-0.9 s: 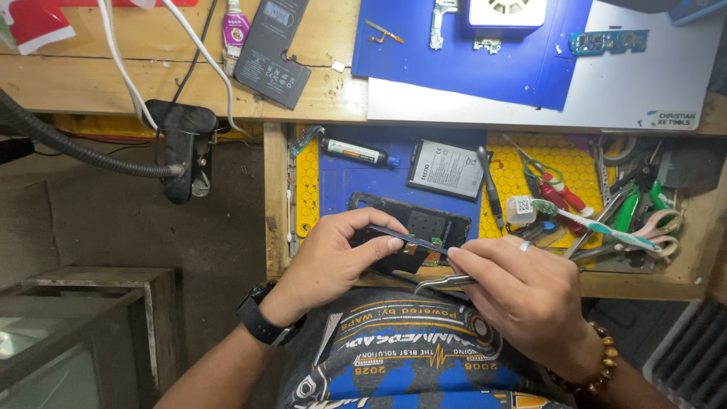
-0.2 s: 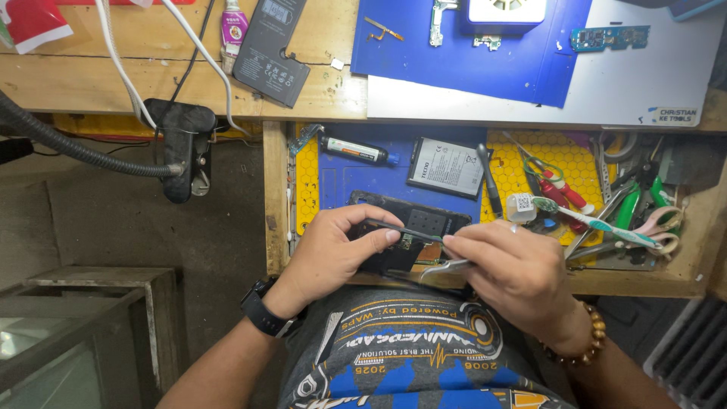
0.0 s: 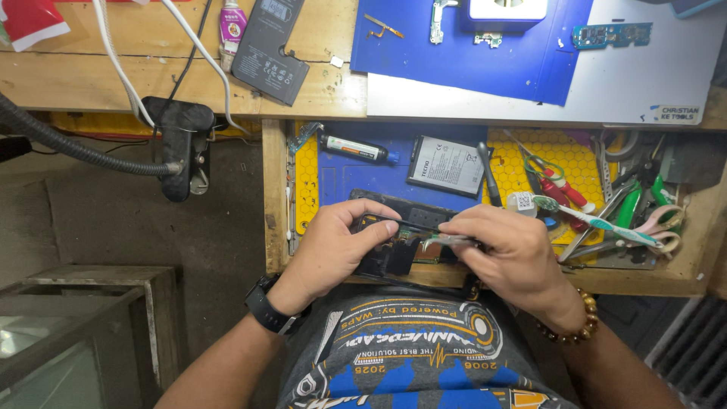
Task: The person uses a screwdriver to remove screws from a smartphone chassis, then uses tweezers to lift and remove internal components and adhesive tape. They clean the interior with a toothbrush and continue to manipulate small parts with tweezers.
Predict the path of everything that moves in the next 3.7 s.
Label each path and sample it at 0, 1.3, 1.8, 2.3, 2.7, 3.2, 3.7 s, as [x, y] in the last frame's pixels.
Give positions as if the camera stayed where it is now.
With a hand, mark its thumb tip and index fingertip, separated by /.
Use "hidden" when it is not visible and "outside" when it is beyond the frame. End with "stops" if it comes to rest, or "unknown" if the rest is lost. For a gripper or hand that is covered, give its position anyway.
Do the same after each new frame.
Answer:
curved metal tweezers: [457, 240] [460, 220] [458, 219] [432, 218] [440, 184] [433, 182] [446, 193]
left hand: [394, 226]/[399, 221] [372, 244]/[377, 196] [367, 262]/[374, 199] [359, 280]/[360, 211] [351, 280]/[352, 209] [350, 277]/[354, 202] [346, 269]/[341, 195]
right hand: [456, 241]/[448, 226] [450, 228]/[437, 220] [449, 228]/[437, 220] [435, 221]/[429, 210] [443, 200]/[448, 184] [451, 198]/[454, 184] [486, 217]/[483, 196]

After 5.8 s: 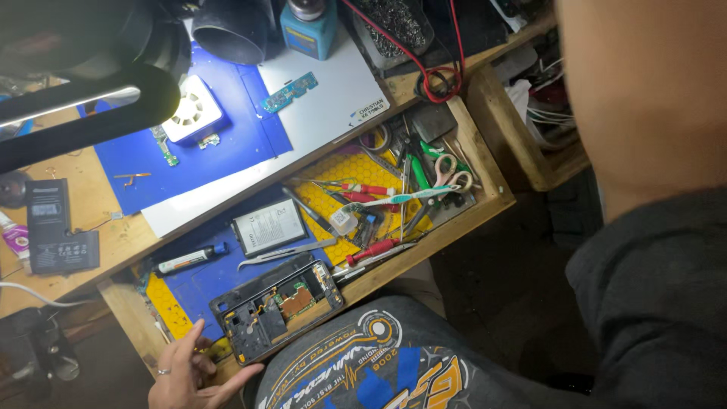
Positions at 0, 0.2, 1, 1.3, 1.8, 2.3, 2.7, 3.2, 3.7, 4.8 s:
white and teal toothbrush: [400, 199] [400, 199] [427, 210] [423, 207] [403, 233] stops
left hand: [255, 368]/[197, 325] [256, 371]/[200, 325] [274, 354]/[233, 302] [276, 369]/[228, 311] [201, 347]/[196, 330] [189, 333]/[186, 342] [188, 335]/[187, 332] [200, 332]/[193, 325] [199, 334]/[191, 327] [222, 321]/[217, 313]

